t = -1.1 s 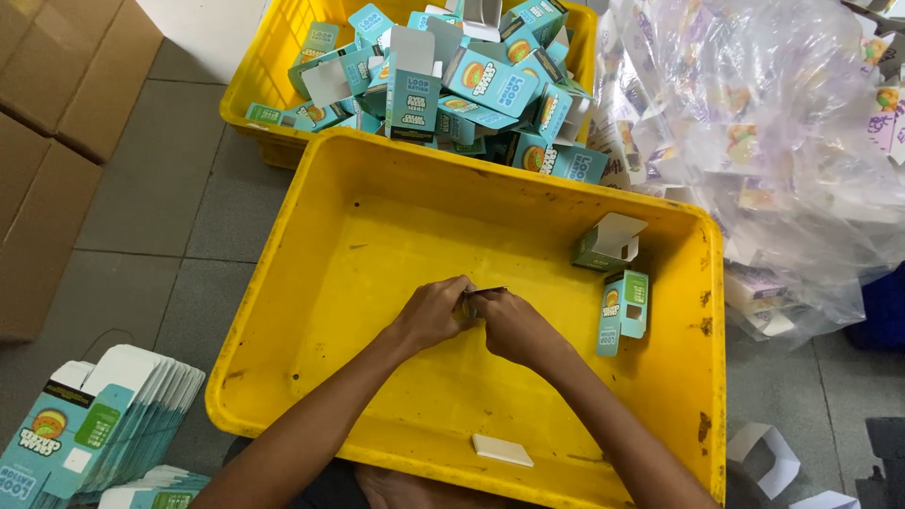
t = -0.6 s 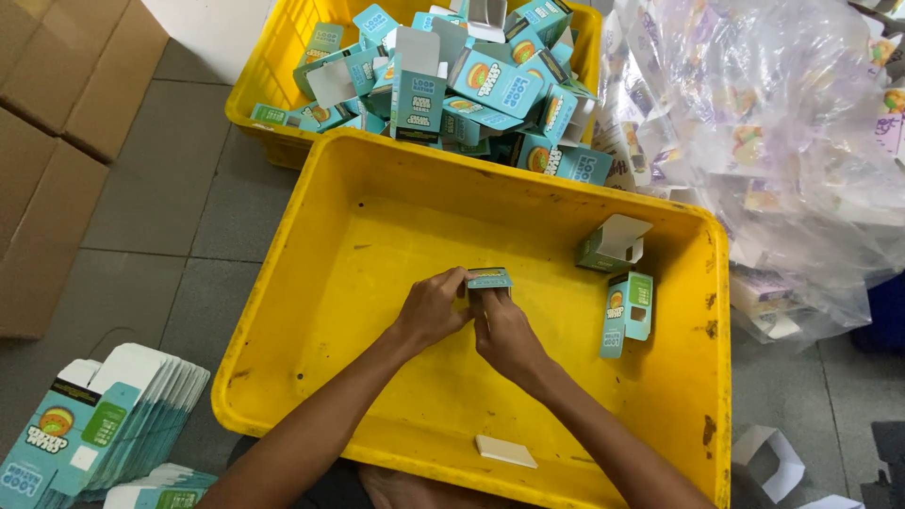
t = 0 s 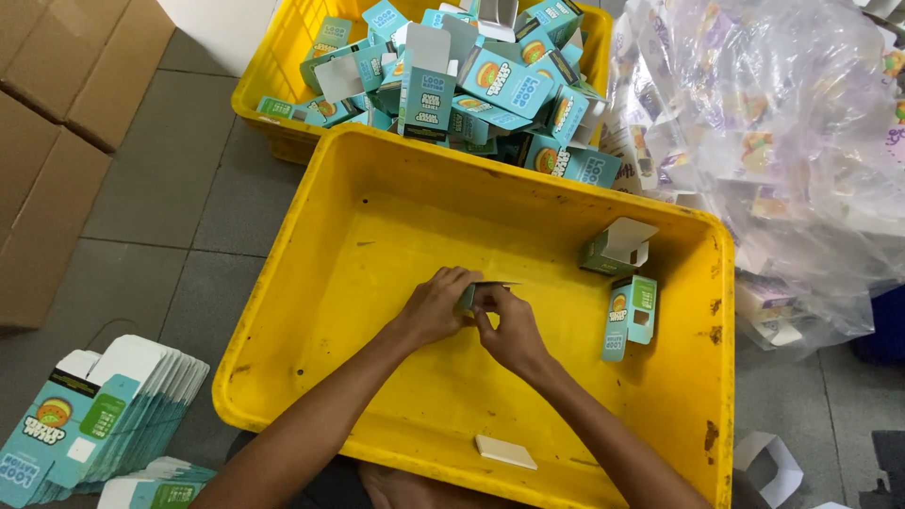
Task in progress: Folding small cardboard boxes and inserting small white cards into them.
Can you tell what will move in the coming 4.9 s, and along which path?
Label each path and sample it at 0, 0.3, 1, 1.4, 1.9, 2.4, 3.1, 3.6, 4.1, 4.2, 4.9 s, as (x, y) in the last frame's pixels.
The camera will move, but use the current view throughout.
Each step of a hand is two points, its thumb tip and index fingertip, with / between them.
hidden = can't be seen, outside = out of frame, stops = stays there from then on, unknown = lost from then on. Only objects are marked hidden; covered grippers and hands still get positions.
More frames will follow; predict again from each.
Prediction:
small teal cardboard box: (484, 294) (481, 294) (485, 304) (488, 308) (498, 294) (506, 299) (488, 334) (325, 117) (351, 104) (351, 104) hidden
small teal cardboard box: (631, 314) (631, 314) (631, 314) (631, 314) (631, 314) (631, 314) (631, 314) (631, 314) (633, 312) (629, 311) (472, 354)
left hand: (475, 322)/(478, 283) (466, 308)/(466, 286) (465, 324)/(474, 299) (466, 327)/(480, 302) (477, 323)/(479, 282) (466, 323)/(476, 284) (480, 370)/(474, 330) (352, 185)/(239, 131) (385, 488)/(371, 466) (392, 498)/(380, 474) outside
right hand: (479, 312)/(475, 300) (483, 312)/(490, 294) (460, 328)/(471, 334) (469, 331)/(471, 337) (485, 318)/(484, 313) (484, 330)/(487, 319) (502, 408)/(541, 347) (545, 460)/(553, 442) (621, 340)/(651, 328) (616, 327)/(652, 317) (556, 347)/(561, 346)

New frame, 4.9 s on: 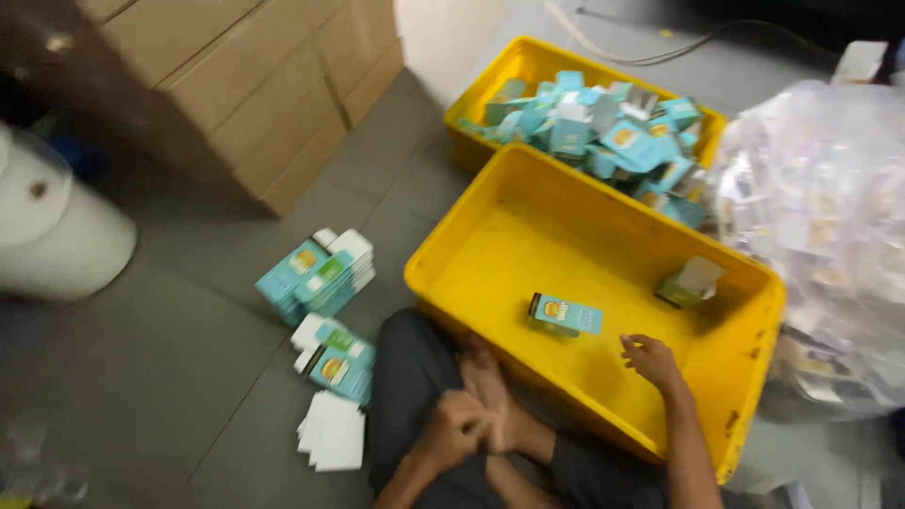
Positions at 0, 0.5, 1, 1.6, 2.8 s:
bunch of small white cards: (335, 431) (334, 416) (334, 417) (330, 412) (392, 380)
left hand: (488, 423)/(483, 424) (345, 408)/(308, 405) (364, 436)/(309, 425) (346, 431)/(303, 417) (400, 414)/(379, 374)
right hand: (624, 339)/(626, 346) (621, 340)/(622, 343) (619, 346)/(620, 346) (618, 348)/(619, 349) (413, 398)/(421, 349)

